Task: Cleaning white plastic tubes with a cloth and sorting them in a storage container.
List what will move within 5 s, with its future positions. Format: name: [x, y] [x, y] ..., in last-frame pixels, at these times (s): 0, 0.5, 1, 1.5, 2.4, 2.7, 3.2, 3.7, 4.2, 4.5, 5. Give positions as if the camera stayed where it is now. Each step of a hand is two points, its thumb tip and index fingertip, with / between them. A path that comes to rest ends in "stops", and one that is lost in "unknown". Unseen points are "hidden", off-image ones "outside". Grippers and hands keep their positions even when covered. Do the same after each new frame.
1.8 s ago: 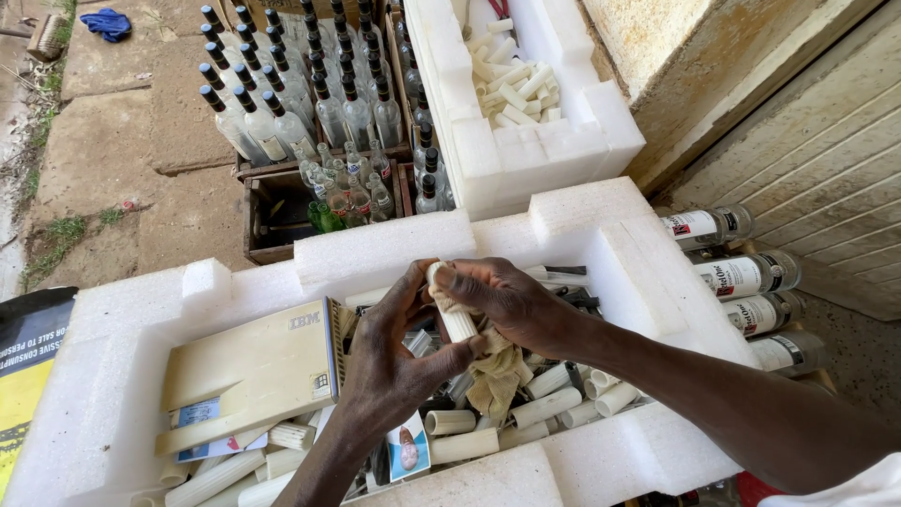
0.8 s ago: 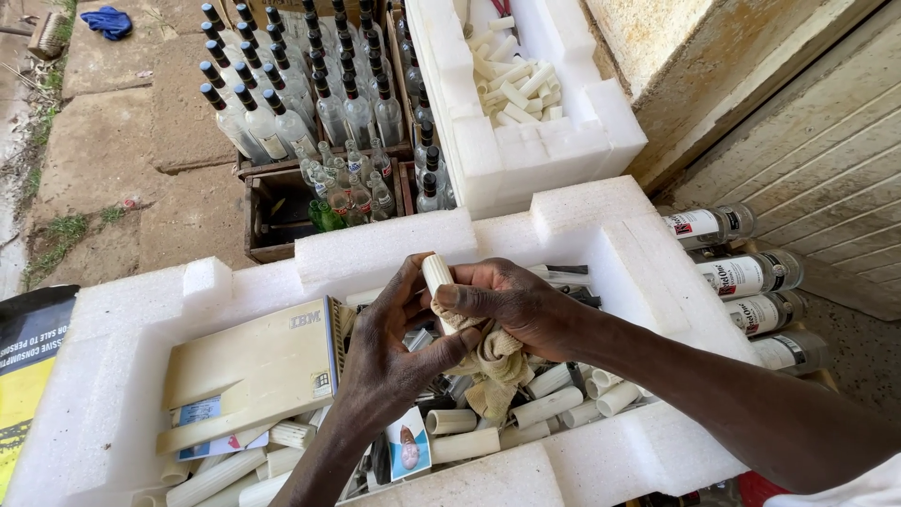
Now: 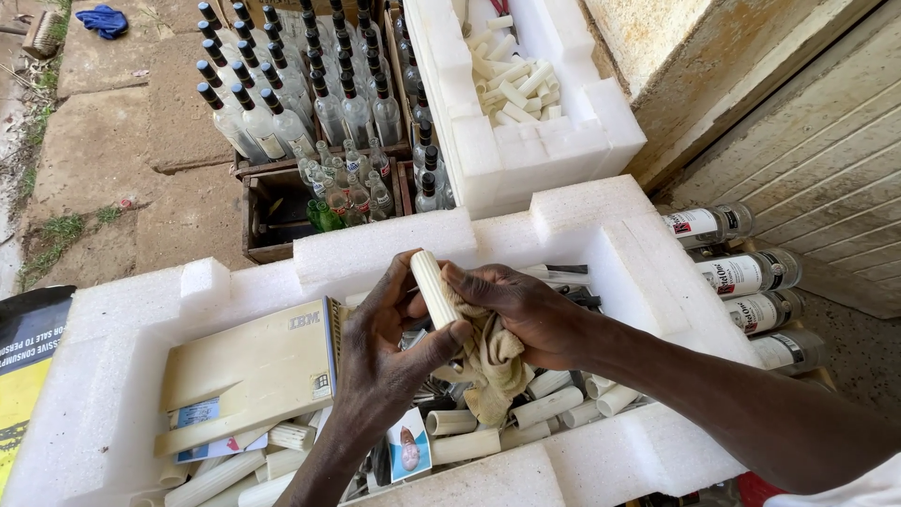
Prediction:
ribbed white plastic tube: [435, 290] [459, 304] [446, 296] [461, 306] [443, 293] [458, 304] [458, 304] [456, 293] [462, 310] [456, 297] [461, 306]
left hand: [464, 324]/[434, 248] [490, 343]/[460, 262] [475, 331]/[444, 249] [488, 343]/[460, 266] [476, 330]/[449, 257] [486, 342]/[454, 262] [483, 342]/[459, 276] [476, 350]/[448, 255] [486, 348]/[457, 267] [470, 354]/[446, 255] [487, 347]/[459, 267]
right hand: [449, 272]/[416, 316] [451, 263]/[423, 307] [453, 262]/[425, 305] [450, 265]/[443, 318] [451, 289]/[417, 301] [452, 279]/[448, 321] [451, 288]/[432, 317] [440, 303]/[452, 331] [451, 256]/[443, 323] [454, 335]/[423, 319] [453, 248]/[435, 315]

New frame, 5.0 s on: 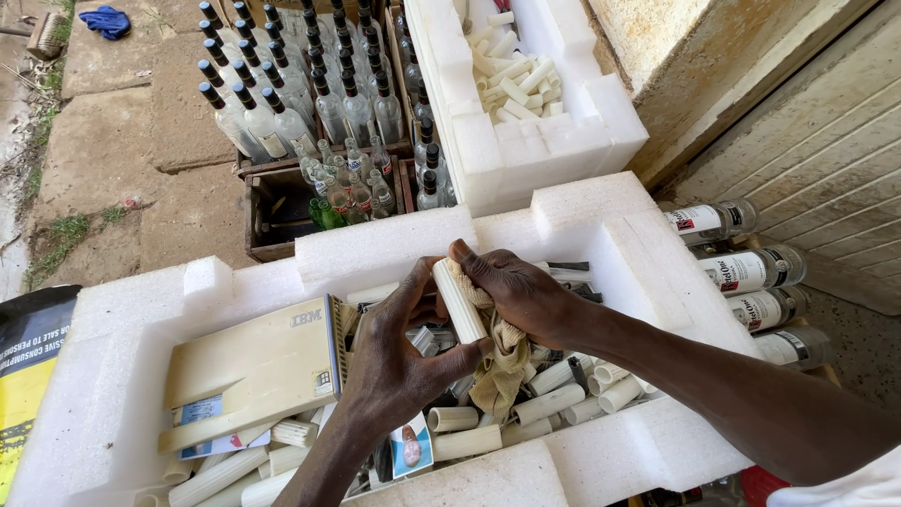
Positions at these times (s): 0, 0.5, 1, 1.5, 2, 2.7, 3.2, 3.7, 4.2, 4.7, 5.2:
ribbed white plastic tube: [459, 301] [445, 291] [457, 296] [443, 290] [456, 294] stops
left hand: [485, 342]/[458, 262] [477, 327]/[440, 247] [488, 331]/[465, 260] [474, 327]/[452, 259] [486, 329]/[467, 263] [482, 329]/[460, 271] [478, 327]/[458, 262] [481, 328]/[457, 261] [481, 333]/[463, 269] [477, 333]/[456, 264] [482, 334]/[465, 269]
right hand: [451, 243]/[434, 311] [445, 290]/[417, 307] [456, 239]/[419, 281] [450, 285]/[418, 304] [454, 245]/[439, 301] [447, 266]/[436, 310] [450, 254]/[436, 314] [442, 275]/[422, 309] [450, 248]/[427, 300] [444, 278]/[423, 311] [449, 251]/[432, 302]

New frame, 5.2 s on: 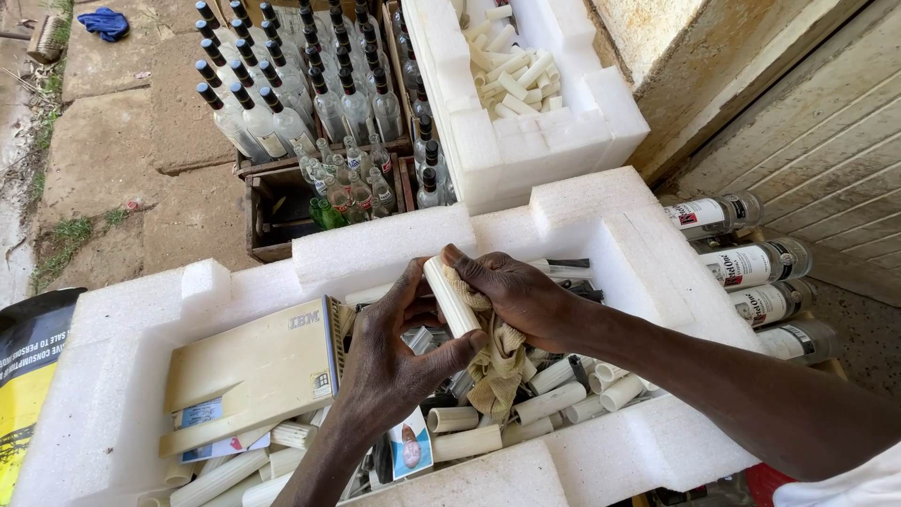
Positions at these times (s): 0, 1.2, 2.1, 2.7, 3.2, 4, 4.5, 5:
ribbed white plastic tube: [450, 297] [441, 292] [434, 283] [450, 293] [444, 298] [424, 288] [429, 286] [460, 305]
left hand: [479, 336]/[461, 269] [474, 329]/[446, 260] [469, 321]/[412, 236] [483, 340]/[423, 242] [475, 337]/[438, 255] [454, 324]/[416, 242] [464, 330]/[412, 233] [491, 355]/[456, 253]
right hand: [446, 251]/[430, 302] [443, 276]/[410, 296] [457, 252]/[419, 322] [469, 242]/[426, 311] [431, 282]/[429, 331] [442, 281]/[436, 355] [454, 266]/[416, 351] [462, 238]/[431, 299]

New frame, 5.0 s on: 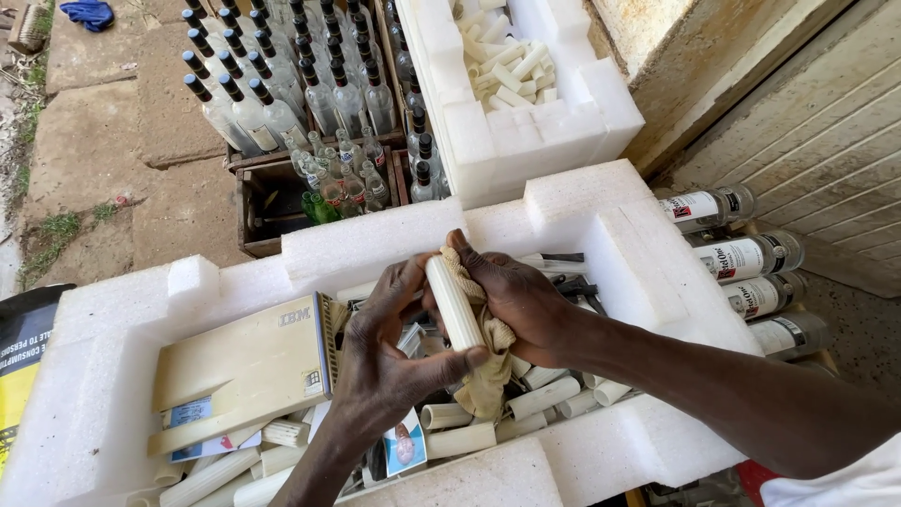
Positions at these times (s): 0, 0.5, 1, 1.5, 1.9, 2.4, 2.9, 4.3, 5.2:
beige cloth: [486, 352] [491, 362] [479, 361] [486, 353] [477, 364] [492, 362] [479, 364] [482, 360] [521, 246]
ribbed white plastic tube: [453, 303] [441, 304] [427, 291] [454, 307] [438, 291] [452, 314] [426, 287] [454, 292] [513, 126]
left hand: [485, 353]/[449, 249] [471, 348]/[428, 258] [460, 329]/[408, 241] [478, 353]/[452, 248] [459, 343]/[438, 240] [481, 347]/[452, 261] [452, 329]/[421, 237] [487, 344]/[441, 234] [481, 357]/[464, 294]
right hand: [455, 233]/[424, 296] [424, 295]/[393, 307] [443, 263]/[416, 322] [458, 233]/[432, 313] [458, 265]/[421, 335] [436, 271]/[446, 328] [438, 275]/[429, 359] [471, 246]/[425, 333] [521, 131]/[513, 165]

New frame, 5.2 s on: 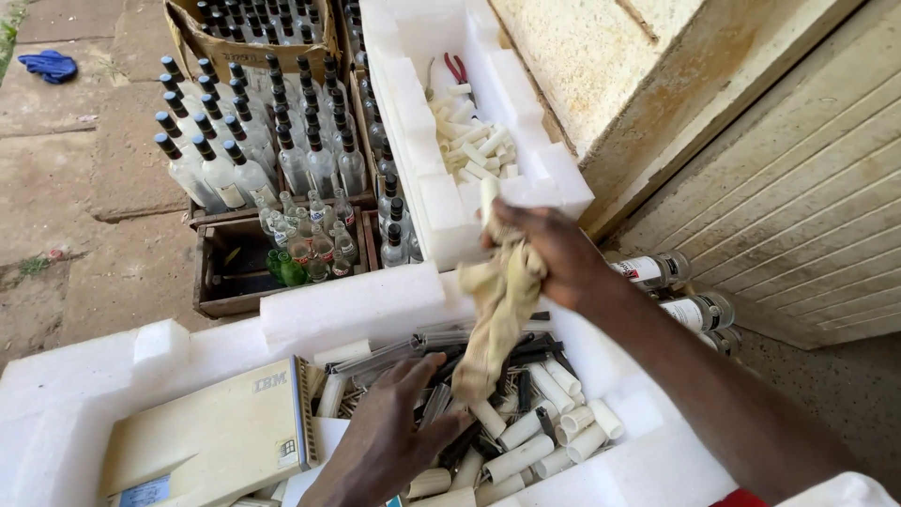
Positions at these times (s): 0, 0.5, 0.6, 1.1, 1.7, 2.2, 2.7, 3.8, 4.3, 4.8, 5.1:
beige cloth: [498, 307] [512, 192] [521, 227] [580, 359] [556, 386] [492, 372] [463, 345] [414, 337] [438, 345] [458, 362] [451, 382]
ribbed white plastic tube: [487, 417] [487, 417] [487, 417] [487, 417] [511, 390] [439, 364] [396, 359] [397, 356] [411, 378] [431, 396] [404, 368]
left hand: [463, 415]/[444, 353] [438, 425]/[438, 374] [435, 423]/[441, 378] [435, 413]/[439, 386] [439, 397]/[445, 372] [443, 376]/[439, 328] [384, 343]/[405, 336] [442, 389]/[392, 317] [464, 418]/[418, 332] [472, 437]/[427, 355] [454, 421]/[413, 342]
right hand: [497, 206]/[490, 234] [502, 140]/[498, 162] [502, 174]/[489, 184] [500, 420]/[512, 414] [532, 399]/[523, 389] [439, 391]/[428, 365] [416, 289]/[416, 297] [403, 356]/[383, 318] [411, 343]/[413, 308] [417, 362]/[410, 364] [423, 402]/[416, 406]

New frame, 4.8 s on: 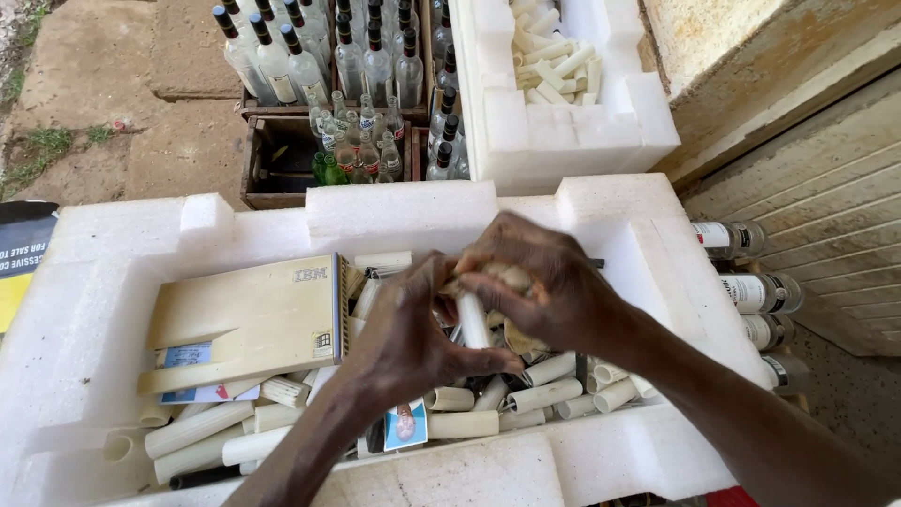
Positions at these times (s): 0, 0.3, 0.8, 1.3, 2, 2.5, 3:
beige cloth: [510, 289] [501, 307] [481, 279] [489, 330] [501, 319] [493, 279] [487, 279]
ribbed white plastic tube: [473, 318] [449, 285] [447, 274] [445, 261] [462, 293] [461, 280] [489, 311]
left hand: [509, 367]/[473, 277] [493, 347]/[461, 261] [505, 341]/[461, 254] [479, 290]/[444, 236] [495, 317]/[460, 265] [490, 317]/[451, 254] [525, 358]/[484, 278]
right hand: [466, 281]/[458, 281] [468, 321]/[460, 324] [448, 307]/[460, 269] [481, 263]/[449, 241] [468, 270]/[457, 265] [494, 244]/[473, 225] [468, 255]/[448, 218]

